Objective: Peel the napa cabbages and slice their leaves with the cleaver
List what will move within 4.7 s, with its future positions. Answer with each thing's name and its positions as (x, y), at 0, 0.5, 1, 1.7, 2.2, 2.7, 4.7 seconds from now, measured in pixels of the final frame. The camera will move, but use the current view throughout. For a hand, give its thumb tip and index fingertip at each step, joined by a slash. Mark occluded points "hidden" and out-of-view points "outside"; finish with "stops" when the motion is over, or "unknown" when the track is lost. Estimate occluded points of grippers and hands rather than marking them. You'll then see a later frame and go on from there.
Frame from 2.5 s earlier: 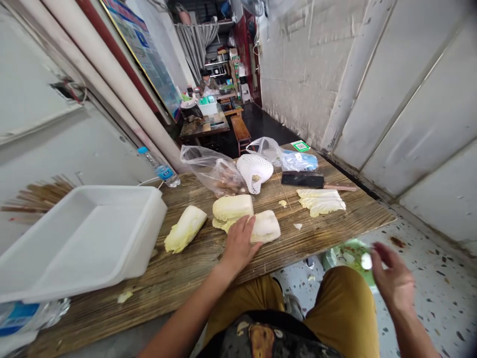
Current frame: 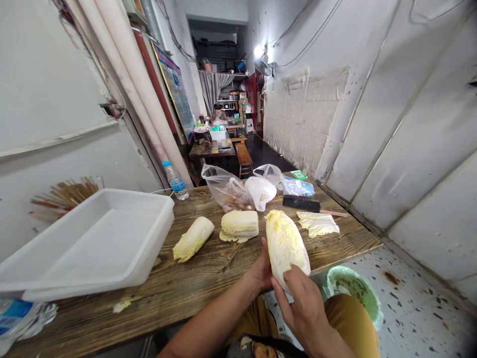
large napa cabbage: (286, 249) (301, 269) (285, 239) (279, 247) (280, 271) (272, 248) hidden
outer cabbage leaf: hidden (373, 203) (361, 289) hidden hidden hidden hidden
blemished cabbage leaf: hidden hidden hidden hidden (364, 227) (353, 285) hidden
left hand: (261, 239)/(297, 245) (276, 248)/(311, 261) (277, 233)/(300, 242) (265, 236)/(294, 248) (276, 251)/(305, 282) (275, 243)/(290, 246) (269, 260)/(269, 246)
right hand: (281, 280)/(280, 288) (378, 230)/(380, 231) (351, 259)/(356, 251) (298, 277)/(291, 255) (372, 243)/(371, 235) (366, 265)/(384, 261) unknown

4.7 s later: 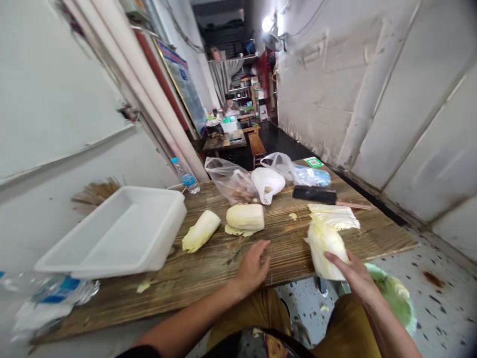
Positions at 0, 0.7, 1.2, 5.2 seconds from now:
pale napa cabbage: (244, 219) (246, 222) (238, 241) (224, 232)
left hand: (273, 257)/(274, 243) (247, 235)/(254, 209) (231, 259)/(224, 247) (220, 228)/(220, 228)

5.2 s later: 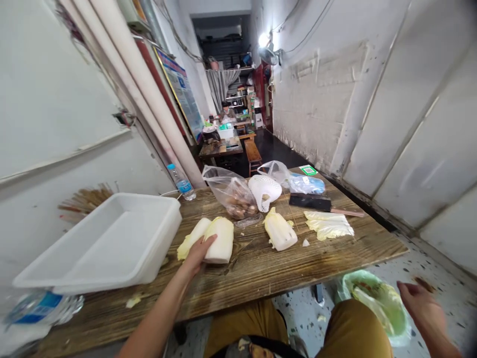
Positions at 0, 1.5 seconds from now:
large napa cabbage: (279, 230) (222, 225)
pale napa cabbage: (219, 240) (204, 228)
slim yellow napa cabbage: (193, 238) (182, 228)
left hand: (215, 236)/(215, 236) (192, 230)/(180, 229)

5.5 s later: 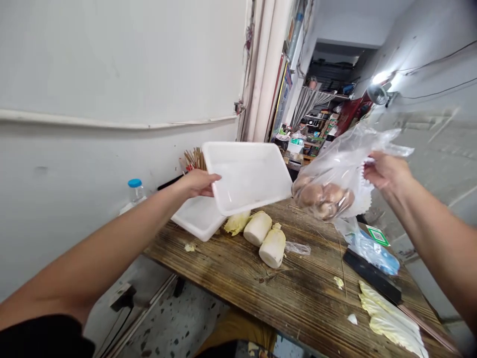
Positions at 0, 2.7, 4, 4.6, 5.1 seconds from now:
large napa cabbage: (273, 247) (273, 247) (273, 247) (281, 243) (286, 242)
white plastic tray: (248, 176) (295, 208) stops
white plastic tray: (200, 217) (200, 217) (206, 204) stops
clear bag of mushrooms: (330, 186) (271, 186) (265, 183) stops
white plastic bag: (361, 195) hidden (303, 202) stops
clear bag with blue packet: (374, 252) (281, 185) (282, 199) stops
clear plastic scrap: (298, 249) (298, 249) (298, 249) (304, 257) hidden
left hand: (221, 179)/(221, 181) (273, 202)/(273, 206) (192, 210)/(177, 222) (283, 252)/(278, 236) (287, 255)/(284, 236)
right hand: (362, 153)/(366, 148) (280, 196)/(287, 187) (321, 318)/(315, 312) (315, 267)/(310, 268) unknown

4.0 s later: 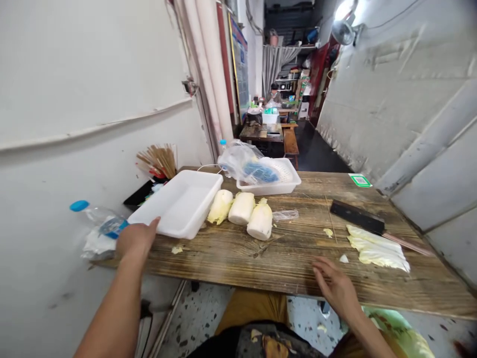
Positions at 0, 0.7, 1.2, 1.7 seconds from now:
large napa cabbage: (260, 220) (268, 216) (272, 213) (274, 213)
clear plastic scrap: (285, 215) (293, 222) hidden hidden
left hand: (161, 213)/(152, 230) (270, 223)/(263, 210) (276, 225)/(269, 208) (273, 227)/(266, 209)
right hand: (314, 270)/(309, 266) (303, 227)/(300, 229) unknown

